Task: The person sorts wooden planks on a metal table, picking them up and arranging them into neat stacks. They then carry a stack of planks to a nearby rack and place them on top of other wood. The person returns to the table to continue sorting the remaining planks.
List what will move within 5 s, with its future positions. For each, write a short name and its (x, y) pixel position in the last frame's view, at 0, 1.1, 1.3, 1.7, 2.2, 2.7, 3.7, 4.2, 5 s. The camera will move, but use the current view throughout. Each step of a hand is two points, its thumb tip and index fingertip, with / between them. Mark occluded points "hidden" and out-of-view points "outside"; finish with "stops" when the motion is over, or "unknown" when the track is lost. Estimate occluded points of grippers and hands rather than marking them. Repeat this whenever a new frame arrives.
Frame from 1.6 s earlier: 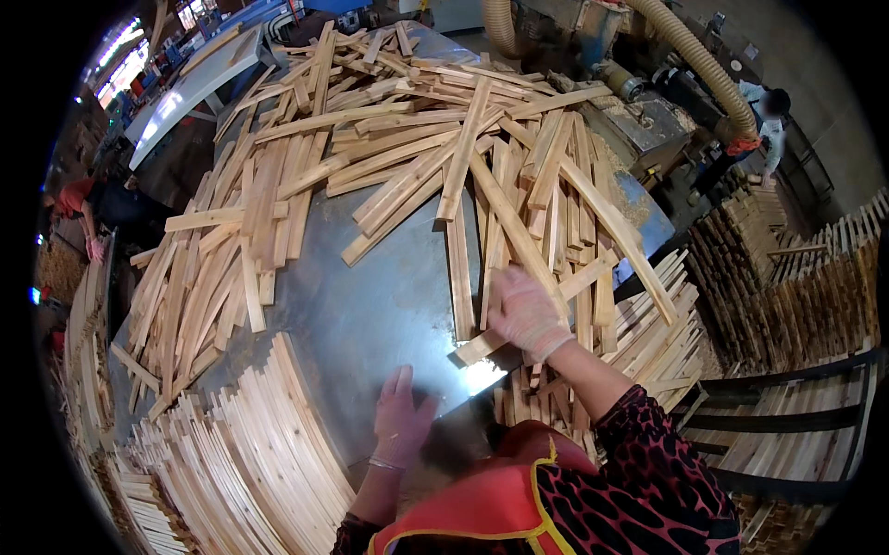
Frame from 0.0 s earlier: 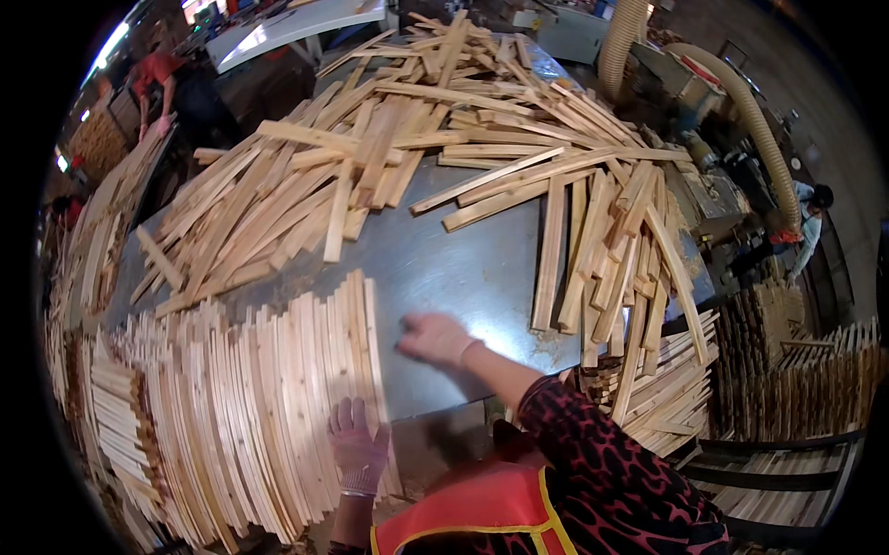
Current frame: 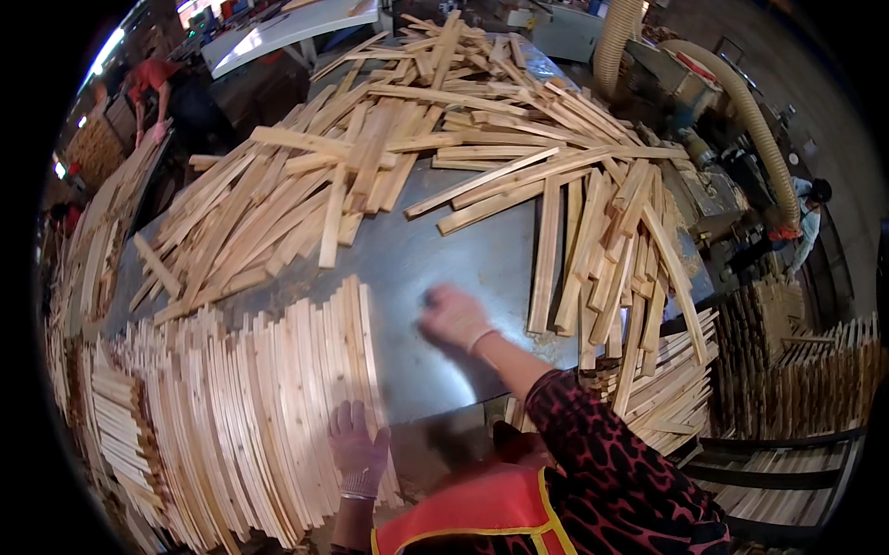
wooden plank: (545, 255) (454, 333) (449, 372) (406, 361) (369, 371) hidden hidden hidden hidden
wooden plank: (571, 250) (534, 327) (472, 351) (420, 355) (387, 369) hidden hidden hidden hidden
wooden plank: (500, 203) (500, 203) (500, 203) (500, 203) (497, 206) (366, 318) (389, 362) (389, 362) hidden
wooden plank: (528, 179) (528, 179) (528, 179) (528, 179) (528, 179) (528, 179) (434, 242) (420, 317) (398, 368)
wooden plank: hidden hidden hidden hidden hidden (423, 139) (423, 139) (431, 162) (406, 363)
left hand: (383, 432)/(356, 404) (459, 435)/(448, 401) (469, 462)/(448, 421) (445, 444)/(411, 415) (404, 407)/(381, 380) (397, 410)/(371, 387) (449, 409)/(423, 379) (454, 353)/(449, 349) (430, 427)/(406, 408)
right hand: (435, 318)/(444, 303) (523, 352)/(530, 342) (464, 414)/(472, 400) (416, 403)/(426, 379) (519, 193)/(516, 194) (434, 359)/(423, 340) (471, 254)/(461, 222) (483, 208)/(482, 182) (480, 368)/(459, 348)

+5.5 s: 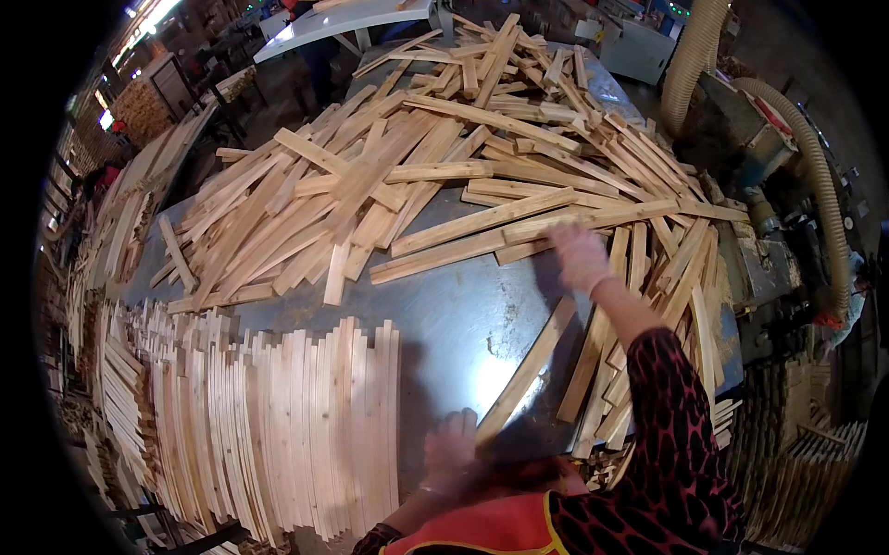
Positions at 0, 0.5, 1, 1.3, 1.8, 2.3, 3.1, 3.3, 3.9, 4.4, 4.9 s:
wooden plank: (528, 368) (461, 384) (406, 391) (409, 396) hidden hidden hidden hidden hidden hidden hidden
wooden plank: (563, 240) (513, 298) (420, 384) (420, 395) (420, 395) hidden hidden hidden hidden hidden hidden
wooden plank: hidden hidden (477, 226) (525, 210) (475, 292) (460, 383) (422, 381) (422, 381) hidden hidden hidden
wooden plank: (472, 247) (472, 247) (472, 247) (472, 247) (472, 247) (472, 247) (482, 289) (496, 321) (446, 408) hidden hidden
bundle of wooden planks: hidden hidden hidden hidden hidden hidden hidden (380, 421) (379, 447) (402, 416) (412, 404)
left hand: (497, 454)/(471, 414) (450, 476)/(448, 456) (433, 465)/(412, 441) (419, 461)/(411, 441) (420, 461)/(411, 439) (344, 435)/(333, 418) (432, 462)/(417, 440) (428, 460)/(416, 442) (348, 525)/(338, 519) (381, 510)/(374, 500) (376, 415)/(356, 397)
right hand: (568, 269)/(550, 242) (509, 309)/(518, 298) (421, 426)/(423, 397) (546, 220)/(535, 194) (532, 324)/(529, 299) (463, 402)/(462, 387) (490, 300)/(497, 280) (496, 324)/(504, 317) (465, 409)/(470, 385) (463, 362)/(464, 347) (450, 369)/(465, 350)

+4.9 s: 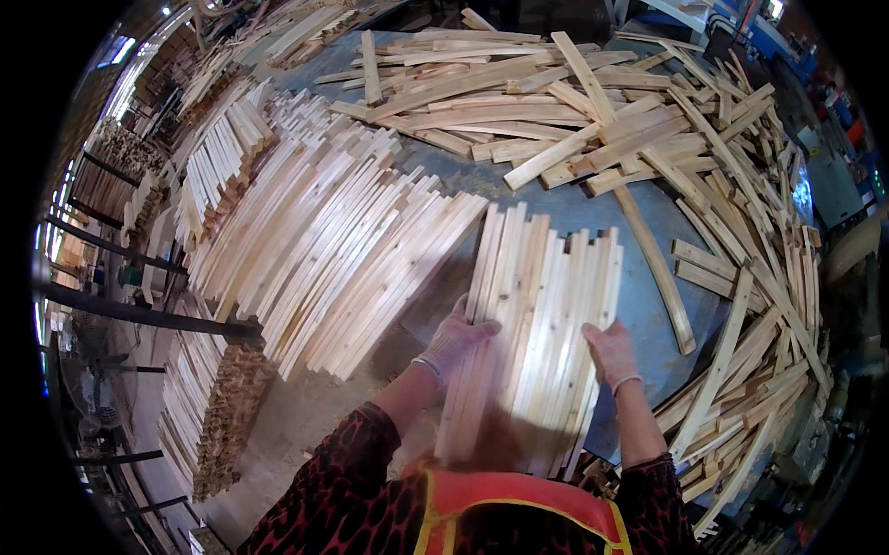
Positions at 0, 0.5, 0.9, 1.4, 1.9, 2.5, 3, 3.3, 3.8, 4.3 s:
bundle of wooden planks: (535, 333) (629, 234) (504, 353) (489, 348) (478, 338) (424, 337) (424, 337) (424, 337) (424, 337) (437, 307)
wooden plank: hidden hidden hidden hidden hidden (377, 372) (550, 364) (560, 314) (547, 355) (527, 366)
left hand: (503, 321)/(485, 293) (482, 296)/(474, 206) (433, 332)/(443, 306) (401, 360)/(403, 349) (400, 439)/(407, 437) (377, 387)/(372, 374) (366, 307)/(359, 273) (496, 406)/(489, 334) (366, 310)/(361, 276) (416, 329)/(413, 310)
right hand: (587, 326)/(602, 319) (669, 323)/(703, 287) (570, 397)/(576, 377) (561, 382)/(584, 355) (542, 377)/(568, 352) (433, 397)/(427, 359) (505, 420)/(519, 411) (500, 431)/(524, 402) (507, 416)/(536, 402) (497, 215)/(500, 200)

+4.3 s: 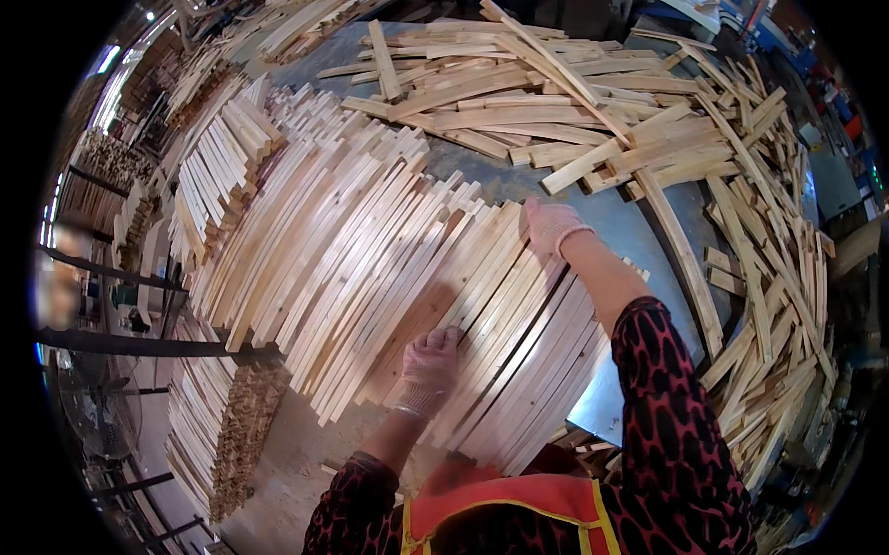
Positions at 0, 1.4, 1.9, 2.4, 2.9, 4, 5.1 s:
bundle of wooden planks: (507, 340) (552, 341) (594, 399) outside hidden hidden hidden
left hand: (460, 351)/(455, 332) (426, 438)/(423, 429) (522, 399)/(517, 345) outside/(515, 535) outside unknown
right hand: (537, 226)/(537, 209) (588, 370)/(619, 353) (560, 395)/(589, 381) outside unknown

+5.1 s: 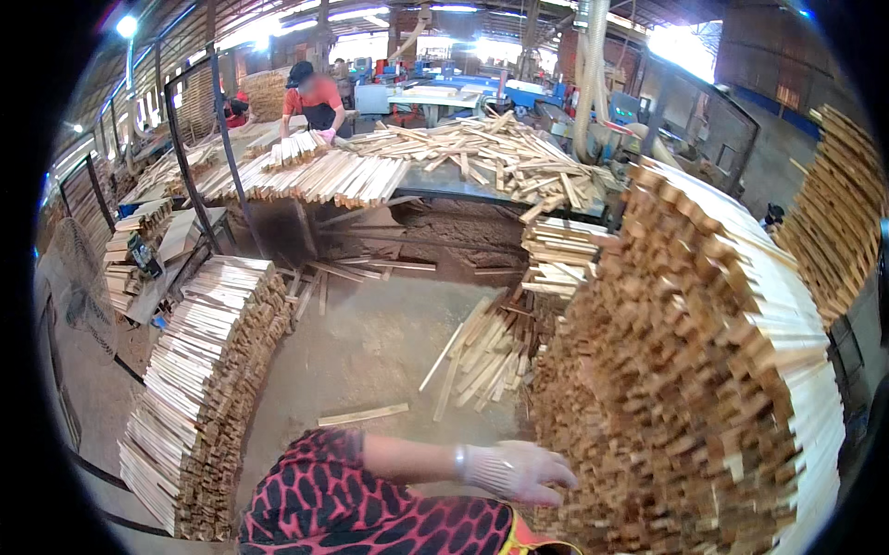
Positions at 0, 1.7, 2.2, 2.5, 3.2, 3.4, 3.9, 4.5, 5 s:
wooden plank: hidden (440, 154) (440, 154) (440, 154) (440, 154) (440, 154) (433, 163) (430, 173) (398, 166)
wooden plank: hidden hidden hidden hidden (445, 145) (445, 145) (445, 145) (480, 172) (417, 193)
left hand: (554, 504)/(566, 487) (401, 233)/(403, 237) (406, 214)/(405, 217) (431, 188)/(427, 191) (418, 170)/(414, 170) (415, 175)/(412, 175) (433, 178)/(424, 175) (417, 189)/(415, 192) (392, 183)/(387, 184)
right hand: outside (398, 119)/(390, 124) (429, 119)/(421, 122) (462, 172)/(471, 168) (425, 126)/(419, 131) (409, 108)/(406, 115) (442, 121)/(434, 124) (473, 177)/(476, 175) (410, 190)/(416, 190)

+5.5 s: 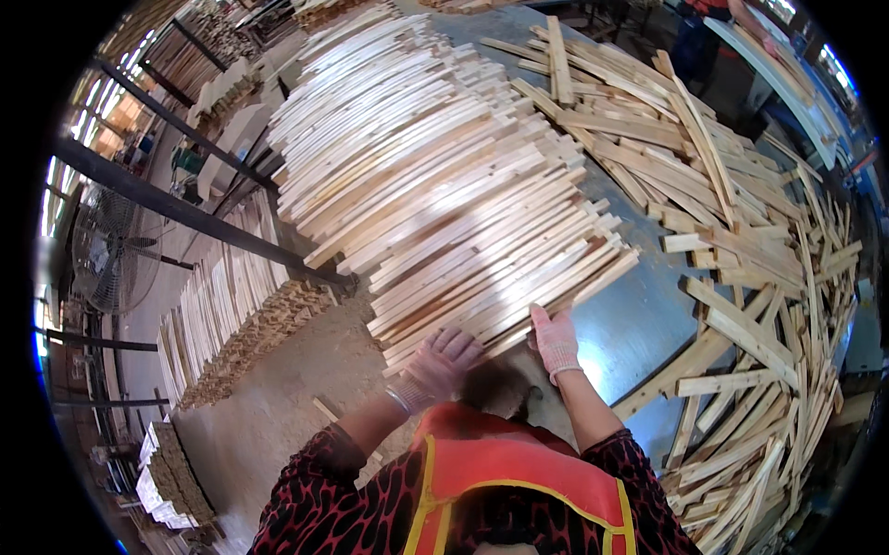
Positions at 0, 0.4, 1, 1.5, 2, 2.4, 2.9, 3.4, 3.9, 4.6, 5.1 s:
wooden plank: (535, 298) (554, 307) hidden hidden hidden hidden hidden hidden hidden hidden hidden
bundle of wooden planks: (493, 277) (500, 287) (493, 272) (617, 167) (357, 245) (178, 307) (171, 319) (184, 340) (197, 336) (197, 333) (200, 339)
left hand: (466, 374)/(472, 340) (449, 256)/(439, 242) (471, 254)/(473, 207) (501, 226)/(499, 163) (308, 370)/(261, 292) (194, 395)/(159, 372) (165, 369)/(157, 365) (170, 355)/(170, 355) (186, 346)/(181, 343) (185, 334)/(182, 331) (198, 337)/(197, 339)
right hand: (531, 307)/(556, 299) (509, 324)/(563, 329) (521, 324)/(556, 309) (624, 297)/(675, 265) (444, 339)/(473, 293) (222, 344)/(233, 324) (209, 334)/(210, 319) stops

